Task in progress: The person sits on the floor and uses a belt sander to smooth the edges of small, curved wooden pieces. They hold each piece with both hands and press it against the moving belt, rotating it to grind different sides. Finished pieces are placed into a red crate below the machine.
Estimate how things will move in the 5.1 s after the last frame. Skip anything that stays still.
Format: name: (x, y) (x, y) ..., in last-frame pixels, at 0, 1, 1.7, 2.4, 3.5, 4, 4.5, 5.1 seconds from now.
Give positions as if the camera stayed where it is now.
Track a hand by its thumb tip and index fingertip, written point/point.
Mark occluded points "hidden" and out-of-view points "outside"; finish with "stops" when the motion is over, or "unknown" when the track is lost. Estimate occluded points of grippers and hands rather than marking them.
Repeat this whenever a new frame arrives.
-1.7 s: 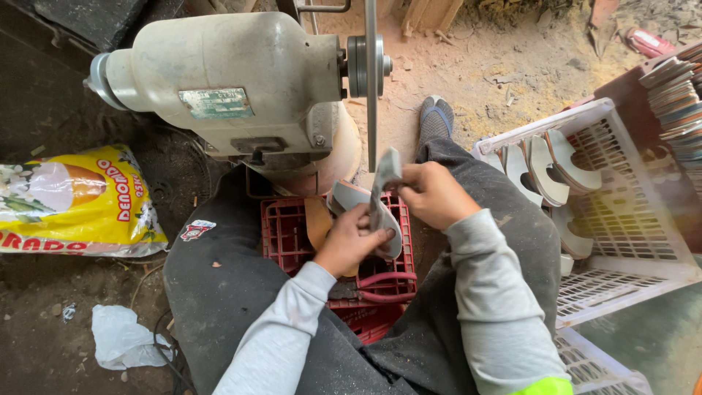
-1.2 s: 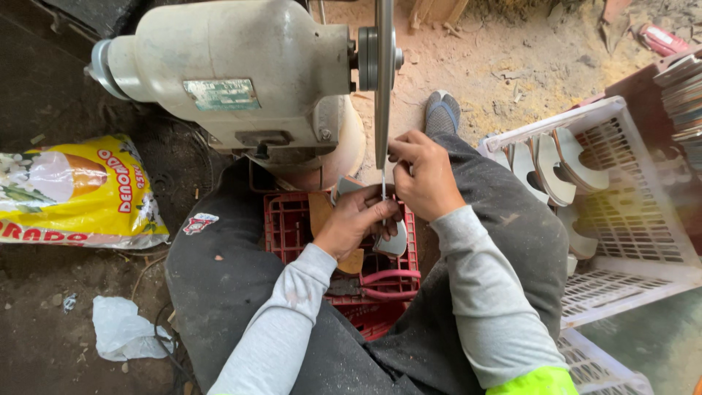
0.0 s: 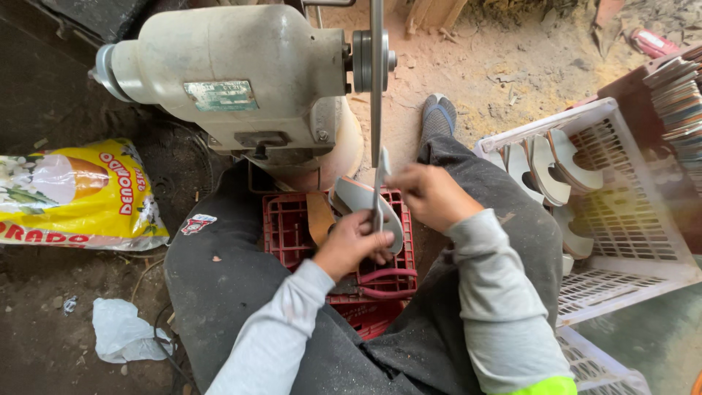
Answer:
mottled grey curved piece: (381, 187) (421, 191) (391, 163) (411, 173) (407, 189) (394, 165) (410, 211) (420, 222)
left hand: (392, 234)/(393, 221) (386, 220)/(355, 175) (397, 189)/(397, 181) (405, 228)/(403, 199) (380, 235)/(376, 201) (397, 190)/(395, 189) (428, 275)/(394, 258) (380, 243)/(366, 218)
right hand: (405, 195)/(383, 180) (425, 188)/(425, 178) (403, 151)/(387, 119) (423, 171)/(415, 164) (422, 203)/(407, 186) (406, 157)/(388, 121) (427, 232)/(405, 203) (425, 215)/(404, 209)

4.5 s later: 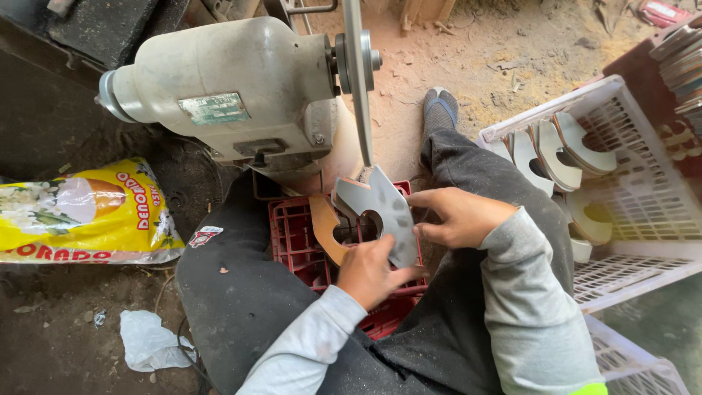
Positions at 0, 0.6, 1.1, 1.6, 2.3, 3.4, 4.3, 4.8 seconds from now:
mottled grey curved piece: (393, 213) (400, 224) (372, 210) (366, 192) stops
orange curved piece: (326, 234) (326, 234) (326, 234) (299, 248) (305, 281) (361, 145) (359, 183) (359, 153)
left hand: (426, 274)/(391, 259) (371, 246)/(356, 222) (331, 221)/(318, 193) (311, 209)/(303, 191) (337, 218)/(351, 212) (383, 196)/(387, 189) (384, 224)/(377, 194) (384, 197)/(389, 190)
right hand: (420, 231)/(396, 203) (418, 214)/(397, 209) (389, 198)/(387, 189) (350, 259)/(345, 238) (388, 234)/(378, 230) (390, 151)/(371, 117) (410, 175)/(389, 165) (388, 149)/(375, 126)

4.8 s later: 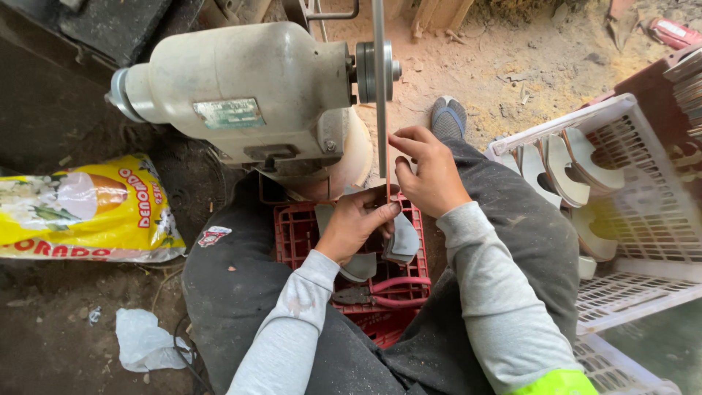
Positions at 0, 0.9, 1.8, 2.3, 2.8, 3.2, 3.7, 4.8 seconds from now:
orange curved piece: (388, 176) (398, 171) (417, 228) (411, 195) (386, 167) (391, 193) (383, 180) (399, 207)
left hand: (395, 207)/(399, 200) (400, 222)/(397, 199) (452, 295)/(425, 280) (419, 253)/(394, 197) (403, 205)/(405, 183) (412, 246)/(387, 205) (402, 209)/(403, 194) (405, 260)/(378, 217)
right hand: (401, 160)/(389, 136) (419, 168)/(405, 147) (429, 231)/(413, 205) (425, 175)/(420, 157) (407, 165)/(383, 131) (422, 188)/(401, 179) (402, 164)/(382, 134) (419, 204)/(403, 199)

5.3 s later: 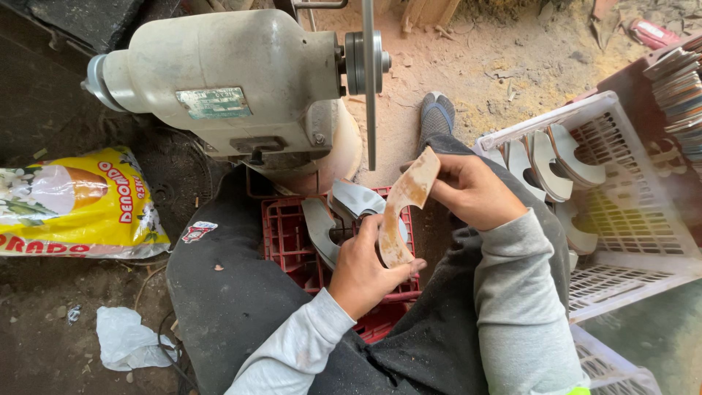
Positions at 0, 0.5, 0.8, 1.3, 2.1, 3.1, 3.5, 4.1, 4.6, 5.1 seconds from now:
orange curved piece: (401, 197) (380, 176) (400, 215) (391, 167) (382, 171) (380, 164) (379, 185) (382, 159) (421, 233) (409, 200)
left hand: (422, 261)/(391, 217) (399, 212)/(397, 193) (407, 276)/(410, 239) (400, 218)/(398, 191) (391, 204)/(392, 184) (393, 195)/(393, 176) (390, 237)/(389, 211) (393, 201)/(396, 188) (449, 297)/(421, 271) (400, 244)/(388, 201)
right hand: (421, 180)/(405, 172) (398, 159)/(379, 135) (411, 194)/(400, 189) (405, 158)/(391, 143) (399, 156)/(384, 133) (397, 150)/(379, 126) (402, 187)/(380, 168) (401, 162)/(379, 125) (430, 249)/(407, 217) (432, 173)/(414, 157)

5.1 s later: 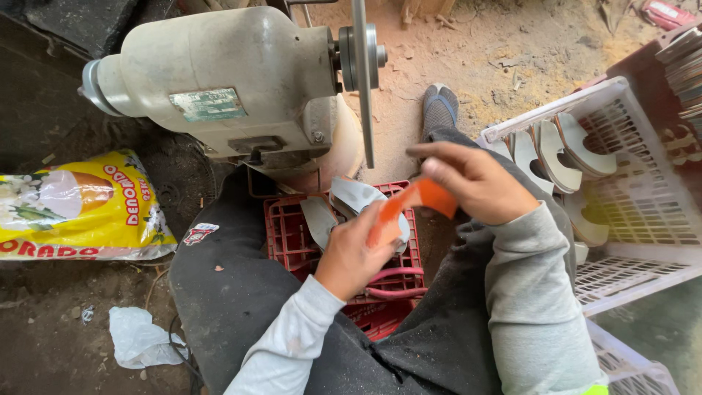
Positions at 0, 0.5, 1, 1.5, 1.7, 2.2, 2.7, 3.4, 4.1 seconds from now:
orange curved piece: (406, 199) (376, 176) (384, 183) (371, 187) (378, 185) (370, 186) (371, 183) (415, 179) (374, 169)
left hand: (399, 244)/(385, 201) (396, 196)/(394, 187) (406, 230)/(389, 208) (396, 221)/(391, 208) (399, 230)/(378, 209) (395, 218)/(392, 204) (399, 213)/(395, 201) (396, 228)/(369, 188) (390, 189)/(391, 171)
right hand: (428, 171)/(409, 155) (402, 160)/(377, 129) (419, 177)/(396, 169) (402, 174)/(377, 154) (420, 184)/(397, 179) (399, 176)/(374, 155) (399, 167)/(379, 153) (422, 183)/(429, 175) (392, 147)/(374, 121)

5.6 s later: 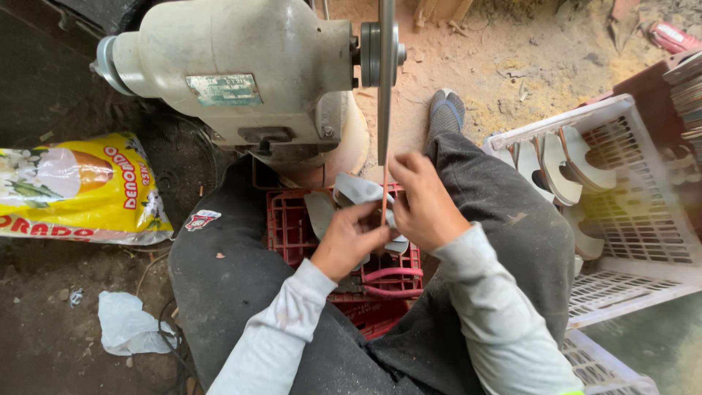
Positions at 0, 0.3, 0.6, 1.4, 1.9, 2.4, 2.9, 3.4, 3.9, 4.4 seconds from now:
orange curved piece: (385, 178) (397, 204) (406, 204) (372, 198) stops
plain grey curved piece: (319, 219) (319, 219) (319, 219) (319, 227) (311, 277) (396, 214) (426, 183) (394, 160) (404, 165) (401, 174)
left hand: (393, 232)/(396, 212) (377, 255)/(370, 226) (431, 287)/(412, 254) (307, 188)/(303, 185) (319, 191)/(314, 185) (407, 248)/(410, 233) (411, 228)/(391, 190) (402, 192)/(404, 184) (404, 218)/(396, 191) (404, 220)/(391, 192)
right hand: (397, 195)/(378, 163) (418, 228)/(401, 211) (412, 197)/(410, 182) (340, 250)/(339, 240) (360, 257)/(349, 248) (419, 186)/(415, 171) (428, 157)/(422, 154) (412, 149)/(392, 120) (420, 163)/(404, 145) (425, 173)/(404, 153)

